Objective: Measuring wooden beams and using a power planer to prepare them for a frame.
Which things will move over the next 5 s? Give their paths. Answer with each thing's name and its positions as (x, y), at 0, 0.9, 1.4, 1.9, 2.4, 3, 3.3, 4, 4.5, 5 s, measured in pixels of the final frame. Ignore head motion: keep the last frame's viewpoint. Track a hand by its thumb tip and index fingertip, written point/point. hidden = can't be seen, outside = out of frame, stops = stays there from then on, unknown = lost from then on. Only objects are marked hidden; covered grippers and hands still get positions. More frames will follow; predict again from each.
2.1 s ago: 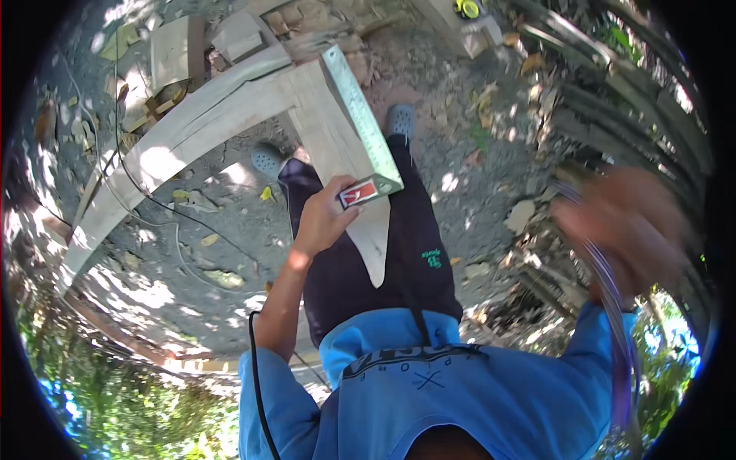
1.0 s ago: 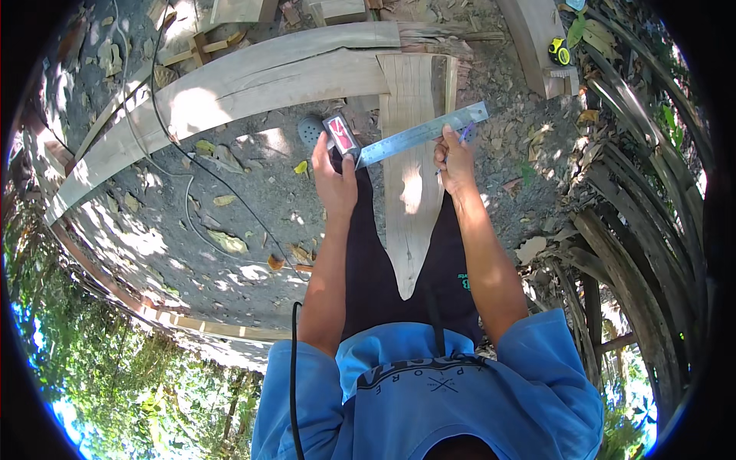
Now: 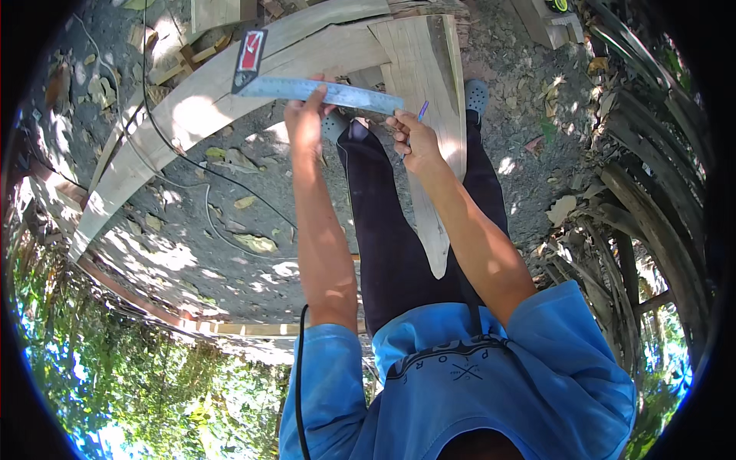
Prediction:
metal try square with red-labelled handle: (301, 90) (334, 55) (340, 56) (339, 53) (373, 57) (379, 55) (376, 53) (370, 46) (332, 30) (229, 96)
purple pen: (421, 113) (399, 91) (394, 87) (393, 85) (427, 106) (431, 105) (430, 102) (437, 100) (480, 78) (673, 146)
left hand: (323, 88)/(321, 78) (334, 55)/(330, 47) (336, 57)/(332, 47) (336, 54)/(332, 47) (351, 36)/(351, 29) (357, 34)/(357, 27) (357, 33)/(357, 31) (357, 36)/(358, 32) (341, 43)/(337, 43) (237, 99)/(233, 96)
right hand: (399, 110)/(396, 114) (375, 93)/(382, 95) (370, 86)/(375, 89) (375, 88)/(375, 92) (408, 108)/(408, 110) (413, 108)/(413, 110) (412, 105)/(412, 107) (421, 105)/(420, 107) (481, 64)/(456, 69) (694, 223)/(692, 158)

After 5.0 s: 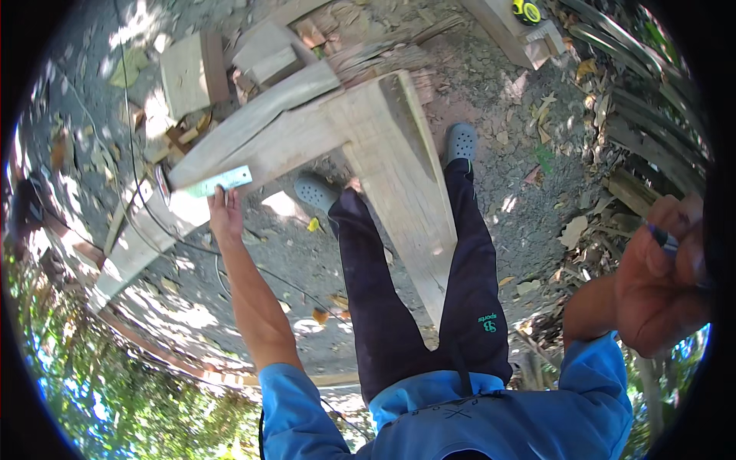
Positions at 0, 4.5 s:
long pale wooden beam with notched end: (405, 190) (389, 176)
right hand: (680, 363)/(702, 279) (428, 154)/(418, 169)

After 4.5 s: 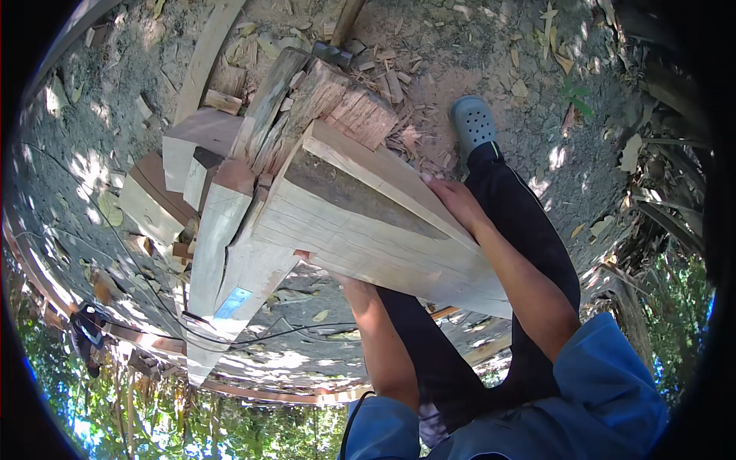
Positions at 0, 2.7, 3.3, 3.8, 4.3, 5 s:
long pale wooden beam with notched end: (385, 239) (383, 238) (383, 239) (403, 252) (426, 230) (475, 168)
right hand: (426, 178)/(425, 192) (426, 177)/(427, 194) (425, 178)/(425, 195) (433, 195)/(433, 187) (543, 180)/(546, 170) (540, 247)/(540, 228)

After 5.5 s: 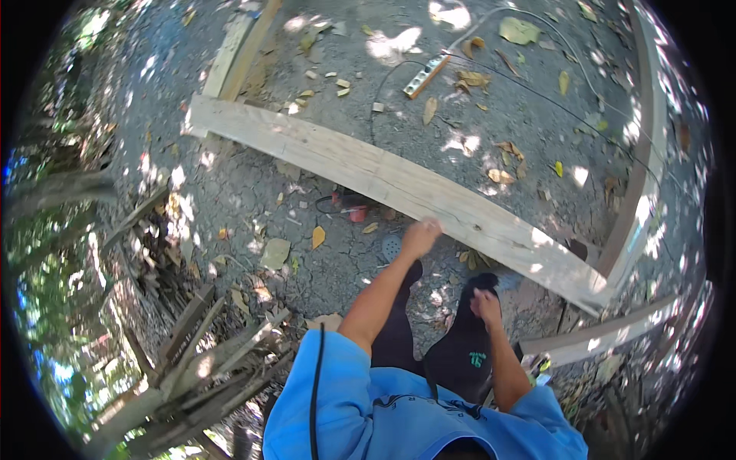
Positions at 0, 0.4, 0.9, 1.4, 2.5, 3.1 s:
left hand: (439, 227)/(434, 226) (341, 235)/(337, 229) (399, 192)/(392, 201) (350, 197)/(345, 203) (415, 288)/(404, 273) (588, 216)/(575, 212)
right hand: (477, 290)/(474, 295) (405, 247)/(403, 254) (429, 226)/(424, 234) (398, 213)/(395, 220) (445, 335)/(445, 330) (497, 347)/(487, 346)

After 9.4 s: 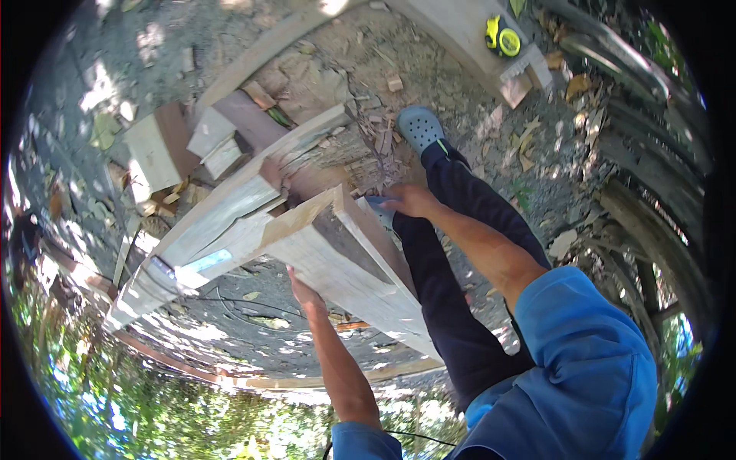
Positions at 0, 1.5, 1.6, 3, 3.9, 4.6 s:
left hand: (297, 269)/(300, 260) (190, 134)/(196, 131) (107, 103)/(114, 106) unknown

